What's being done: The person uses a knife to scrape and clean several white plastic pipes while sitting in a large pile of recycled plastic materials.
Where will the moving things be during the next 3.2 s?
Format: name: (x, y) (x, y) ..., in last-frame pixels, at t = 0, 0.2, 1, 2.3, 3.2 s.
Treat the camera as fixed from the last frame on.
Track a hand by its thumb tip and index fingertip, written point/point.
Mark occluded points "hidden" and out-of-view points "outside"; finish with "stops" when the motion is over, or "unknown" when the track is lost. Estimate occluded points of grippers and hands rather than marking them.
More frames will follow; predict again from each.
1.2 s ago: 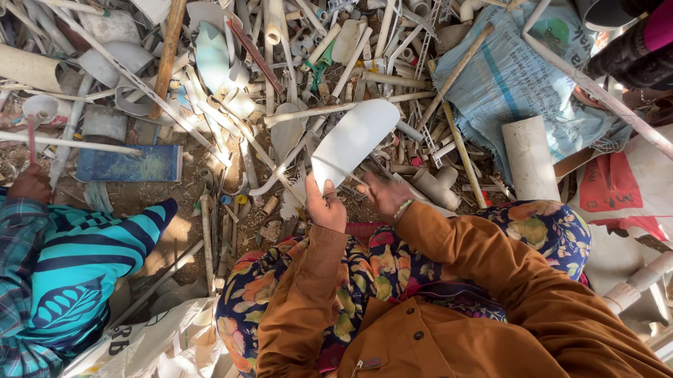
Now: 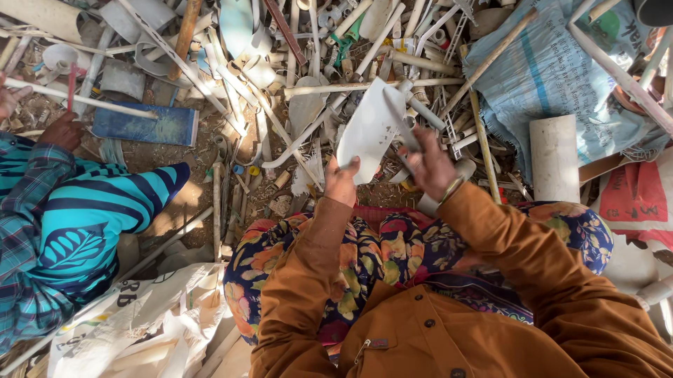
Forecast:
curved white plastic pipe piece: (369, 130) (372, 127) (354, 109) (344, 115) (332, 115)
knife with thin metal blade: (405, 128) (387, 169) (381, 136) (363, 157) (351, 155)
left hand: (356, 159)/(355, 149) (347, 152)/(344, 144) (336, 158)/(334, 135) (329, 159)/(325, 132) (329, 162)/(322, 133)
right hand: (405, 156)/(410, 137) (414, 168)/(413, 164) (402, 167)/(398, 162) (380, 183)/(380, 170) (373, 181)/(373, 162)

